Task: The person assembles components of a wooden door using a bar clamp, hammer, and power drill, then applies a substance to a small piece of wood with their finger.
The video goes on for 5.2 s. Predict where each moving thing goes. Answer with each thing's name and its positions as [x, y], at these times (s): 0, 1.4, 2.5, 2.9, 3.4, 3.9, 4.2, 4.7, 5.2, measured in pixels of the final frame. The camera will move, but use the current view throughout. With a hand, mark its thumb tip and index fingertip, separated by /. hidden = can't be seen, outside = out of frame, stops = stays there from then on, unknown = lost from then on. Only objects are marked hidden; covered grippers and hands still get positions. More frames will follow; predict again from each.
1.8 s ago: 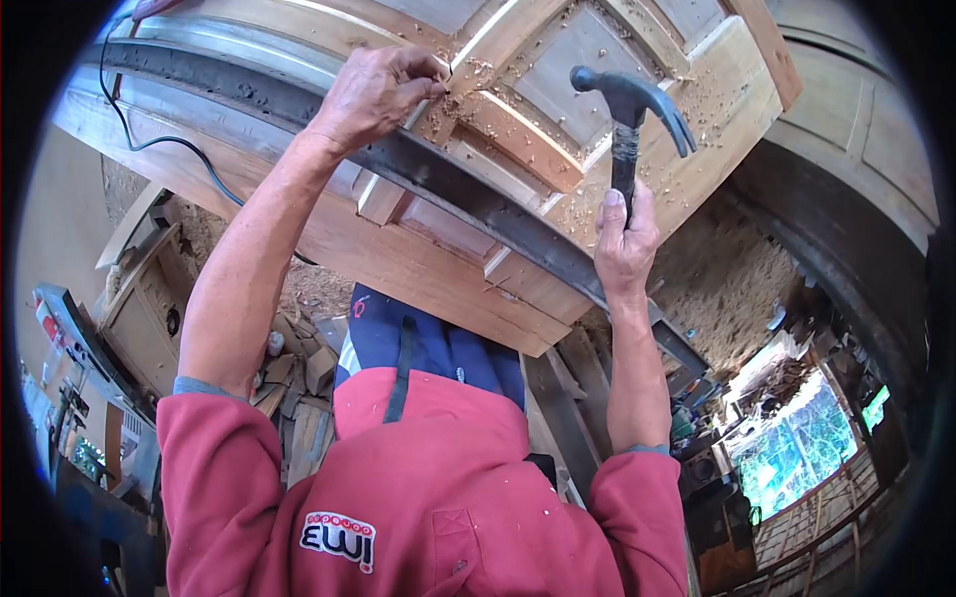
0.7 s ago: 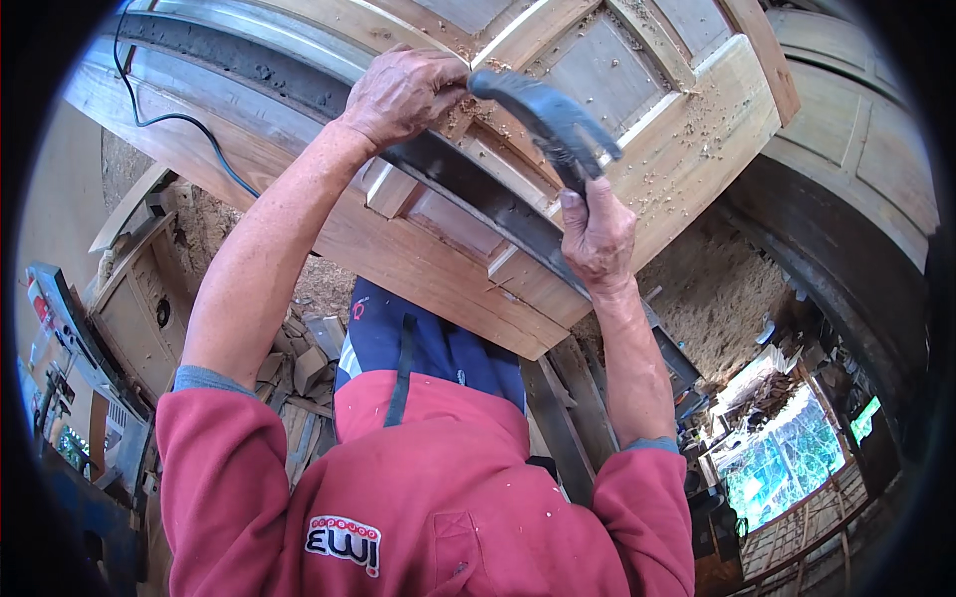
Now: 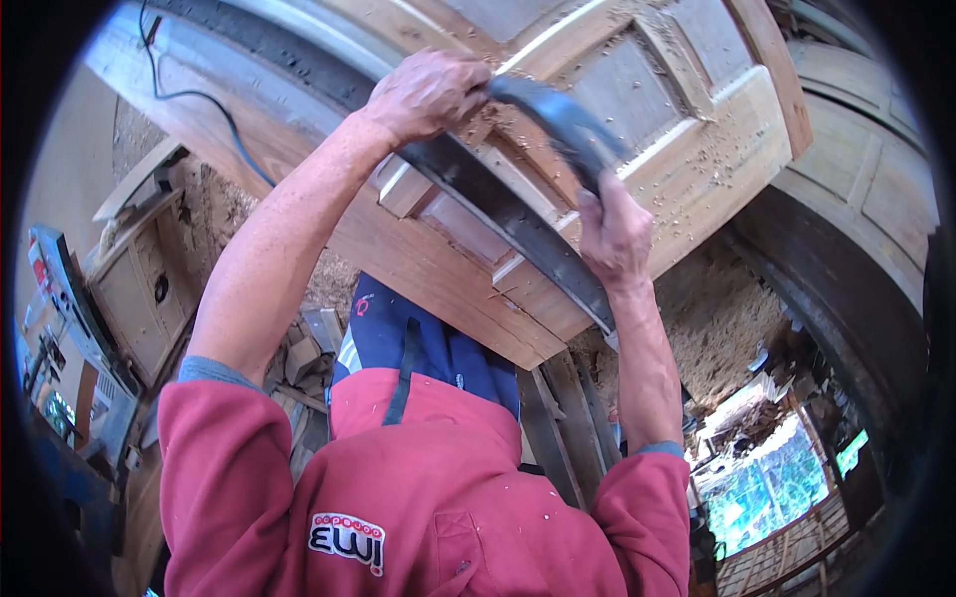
claw hammer with black handle: [580, 146] [641, 133] [673, 166] stops
small wooden pegs: hidden hidden hidden hidden outside hidden hidden [594, 19] [503, 130]
left hand: [482, 84]/[484, 79] [430, 46]/[441, 27] outside outside unknown
right hand: [580, 193]/[591, 164] [639, 188]/[663, 170] outside outside outside unknown

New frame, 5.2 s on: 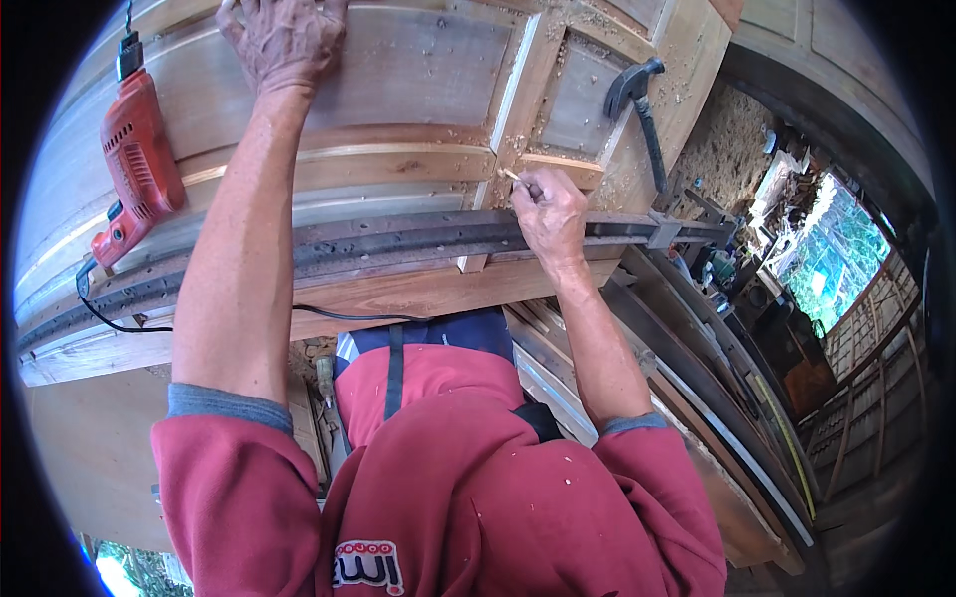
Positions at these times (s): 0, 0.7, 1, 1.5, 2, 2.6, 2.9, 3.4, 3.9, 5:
left hand: outside outside outside [262, 173]/[238, 161] [594, 242]/[590, 227] [692, 217]/[697, 197] [674, 227]/[677, 197] [665, 206]/[650, 190] [702, 183]/[688, 171] [780, 178]/[777, 170]
right hand: [521, 187]/[524, 181] [516, 186]/[526, 184] [538, 252]/[545, 251] [591, 270]/[591, 270] [640, 269]/[637, 267] [668, 264]/[663, 264] [676, 281]/[673, 278] [686, 301]/[681, 301] [712, 271]/[709, 271] [770, 228]/[770, 224]

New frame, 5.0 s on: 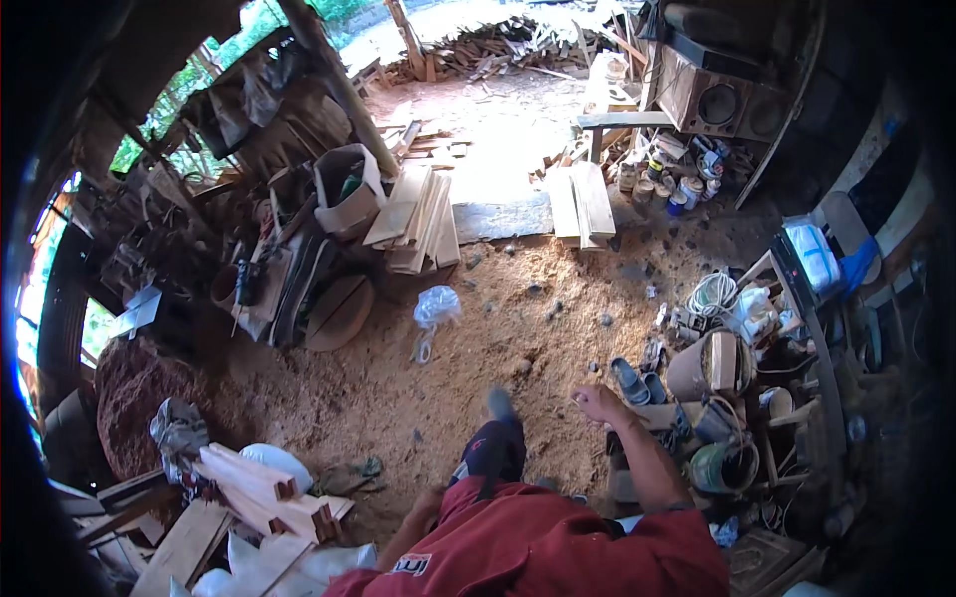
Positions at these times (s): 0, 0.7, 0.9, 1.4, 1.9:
left hand: [451, 495]/[447, 492] [441, 201]/[440, 206] [445, 193]/[440, 204] [467, 145]/[465, 153] [461, 120]/[458, 126]
right hand: [583, 405]/[576, 398] [605, 255]/[606, 257] [584, 174]/[586, 176] [580, 115]/[581, 118] [558, 120]/[557, 121]

